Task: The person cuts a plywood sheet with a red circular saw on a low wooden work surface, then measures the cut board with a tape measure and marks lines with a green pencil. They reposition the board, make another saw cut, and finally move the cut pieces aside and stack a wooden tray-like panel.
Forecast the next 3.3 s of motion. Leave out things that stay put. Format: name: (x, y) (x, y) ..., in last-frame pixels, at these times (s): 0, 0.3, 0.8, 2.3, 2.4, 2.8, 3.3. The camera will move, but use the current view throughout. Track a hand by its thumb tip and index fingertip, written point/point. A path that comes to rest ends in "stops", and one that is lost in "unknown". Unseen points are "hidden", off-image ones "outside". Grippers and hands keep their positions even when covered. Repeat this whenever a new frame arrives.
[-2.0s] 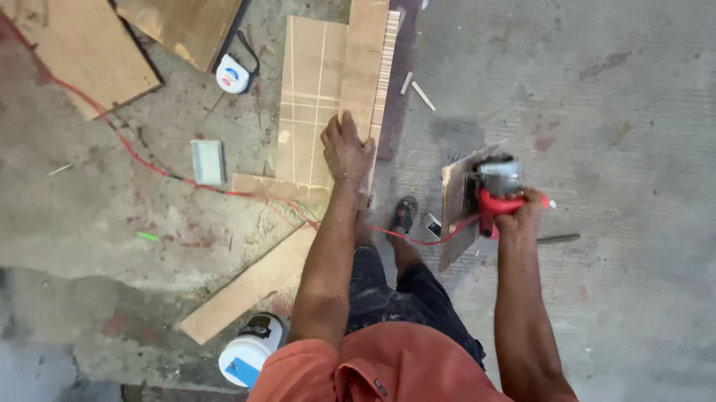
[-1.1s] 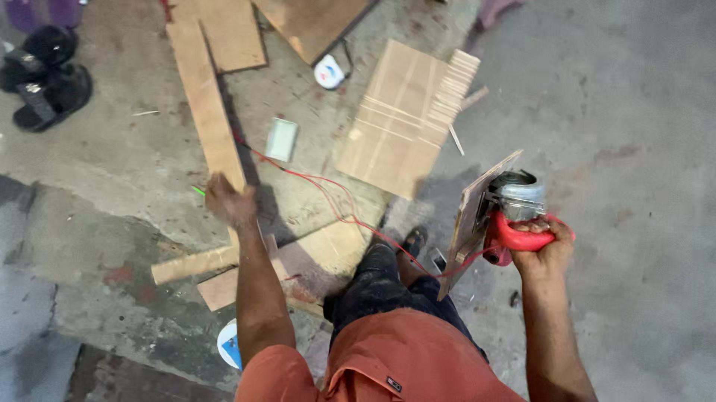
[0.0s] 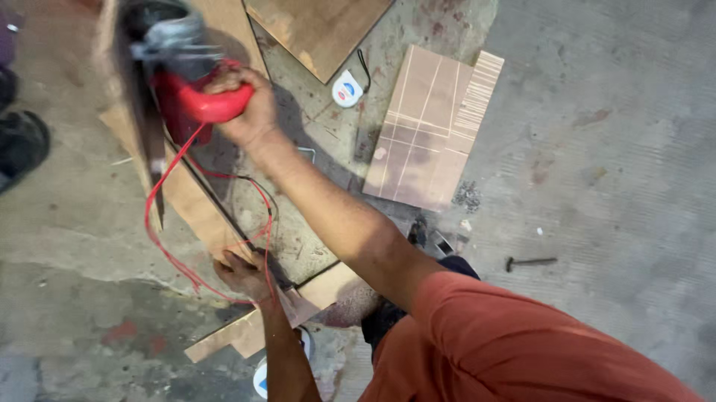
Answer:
red circular saw with plywood base plate: (168, 78) (235, 107) (267, 135) stops
long wooden T-square guide: (201, 218) (205, 216) (237, 235) stops
blue and white tape measure: (347, 90) (347, 90) (347, 90) hidden hidden (409, 265) (400, 282)
left hand: (250, 245)/(217, 246) (256, 253)/(223, 253) (274, 281)/(258, 281) unknown
right hand: (232, 41)/(217, 35) (286, 75)/(263, 81) (345, 150)/(342, 142) (418, 252)/(417, 254) (419, 253)/(419, 251) (417, 257)/(410, 242) (413, 289)/(407, 272)

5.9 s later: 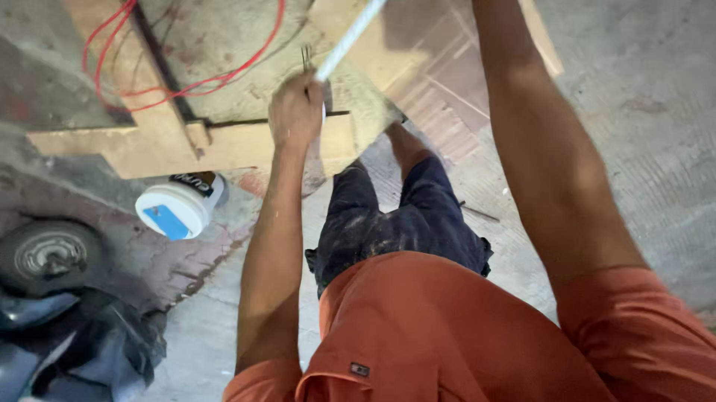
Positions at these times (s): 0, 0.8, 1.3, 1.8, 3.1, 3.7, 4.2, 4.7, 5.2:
blue and white tape measure: (314, 106) (355, 145) (356, 142) (326, 127) (409, 170) (443, 157) (439, 171) (459, 149) (470, 142)
left hand: (318, 84)/(317, 82) (362, 138)/(359, 134) (365, 134)/(361, 131) (328, 96)/(323, 100) (413, 143)/(416, 147) (412, 147)/(411, 115) (356, 106)/(355, 86) (287, 89)/(299, 96) (316, 96)/(328, 102)

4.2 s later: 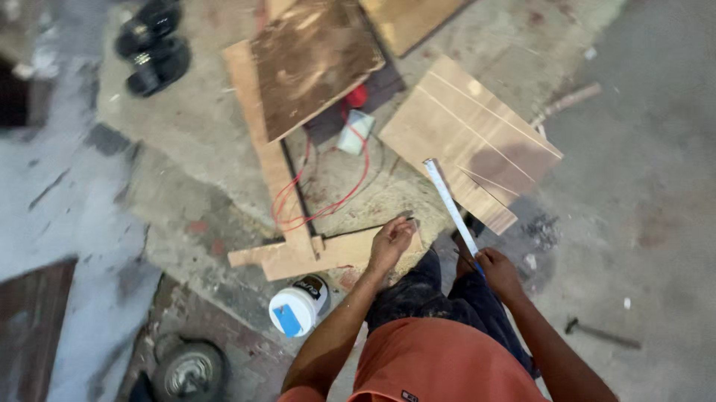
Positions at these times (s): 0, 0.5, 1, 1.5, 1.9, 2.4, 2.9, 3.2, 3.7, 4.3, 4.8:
blue and white tape measure: (481, 268) (491, 249) (493, 242) (508, 252) (529, 290) (525, 307) (544, 298) (550, 280) (555, 283) (548, 265) (552, 264)
left hand: (408, 226)/(407, 215) (367, 221)/(374, 224) (382, 221)/(388, 224) (384, 238)/(388, 240) (404, 251)/(406, 251) (422, 256)/(423, 257) (421, 266)/(423, 268) (424, 258)/(426, 262) (388, 257)/(393, 253) (377, 237)/(379, 234) (362, 214)/(365, 212)
right hand: (478, 252)/(477, 253) (484, 235)/(484, 240) (479, 225)/(479, 222) (486, 237)/(489, 235) (515, 277)/(513, 278) (517, 293)/(514, 292) (529, 282)/(531, 283) (535, 264)/(534, 264) (539, 265)/(542, 273) (531, 250)/(537, 257) (532, 246)/(535, 256)

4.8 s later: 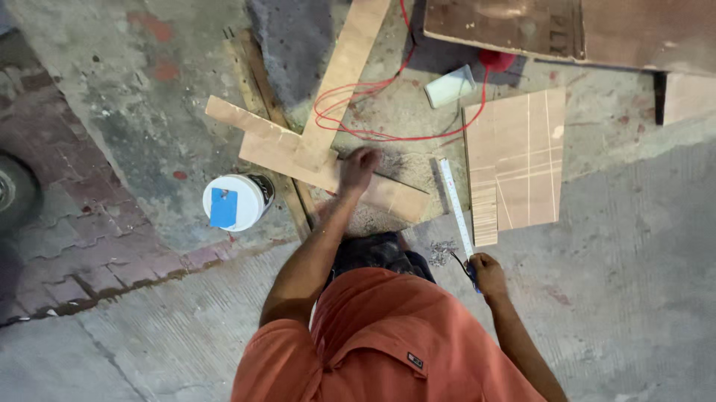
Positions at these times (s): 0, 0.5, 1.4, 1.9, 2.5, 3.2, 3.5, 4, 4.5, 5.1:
long wooden T-square guide: (345, 67) (308, 59) (322, 25) stops
blue and white tape measure: (475, 274) (471, 274) (469, 251) (459, 224) (456, 251) (442, 253) (440, 252) (449, 228) stops
green pencil: hidden (339, 54) (315, 34) (457, 141) (451, 108) (453, 103) (467, 165) (465, 178) (472, 191) (469, 194)
left hand: (377, 151)/(377, 150) (322, 80)/(313, 66) (325, 38)/(314, 41) (455, 146)/(454, 140) (450, 112)/(448, 109) (451, 107)/(453, 102) (454, 167)/(460, 167) (453, 185)/(469, 179) (468, 195)/(472, 192) (465, 193)/(470, 195)
right hand: (471, 255)/(466, 262) (469, 258)/(464, 264) (473, 242)/(469, 246) (463, 216)/(459, 217) (457, 242)/(457, 246) (444, 247)/(443, 247) (442, 245)/(442, 247) (451, 220)/(450, 220) stops

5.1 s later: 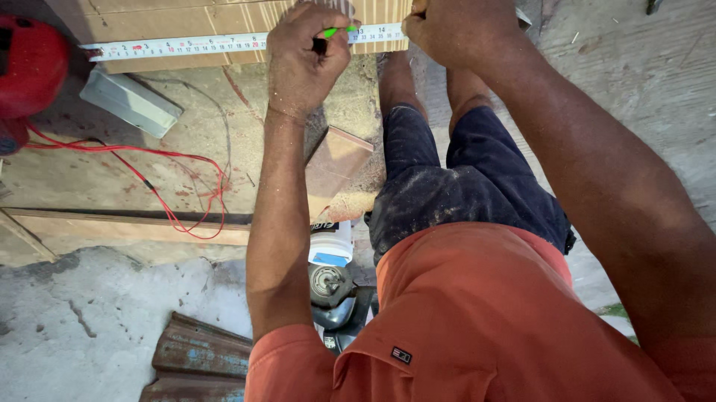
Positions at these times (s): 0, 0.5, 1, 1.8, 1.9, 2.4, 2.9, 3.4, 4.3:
blue and white tape measure: (423, 30) (424, 28) (425, 24) (423, 26) (422, 26) (421, 25) (424, 25) (422, 23) outside
green pencil: (338, 30) (297, 12) (314, 19) (339, 29) (338, 29) (336, 28) (341, 28) (337, 27) (332, 48)
left hand: (338, 30)/(342, 24) (306, 16)/outside (332, 5)/(325, 19) (349, 27)/(348, 19) (350, 26)/(347, 18) (350, 28)/(346, 18) (350, 28)/(347, 20) (349, 23)/(347, 15) (344, 44)/(338, 29)
right hand: (413, 23)/(418, 18) (414, 22)/(416, 15) (410, 21)/(420, 12) (415, 20)/(419, 15) (413, 21)/(419, 15) (412, 18)/(416, 16) (413, 22)/(418, 17) (412, 18)/(418, 17) outside

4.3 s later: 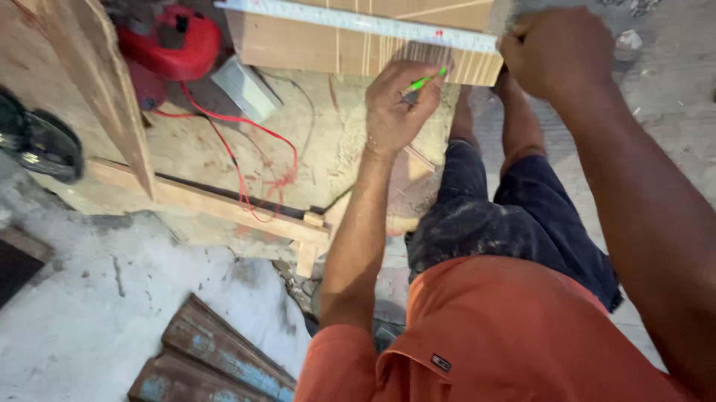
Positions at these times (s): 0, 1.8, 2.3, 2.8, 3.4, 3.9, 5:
blue and white tape measure: (517, 47) hidden (505, 13) (505, 12) (504, 11) (506, 12) (498, 61)
green pencil: (423, 82) (384, 21) (384, 19) (382, 18) (382, 17) (374, 22) (370, 49)
left hand: (434, 81)/(435, 67) (398, 16)/(397, 7) (397, 14)/(394, 6) (396, 13)/(392, 5) (396, 11)/(393, 4) (386, 20)/(385, 12) (382, 43)/(381, 38)

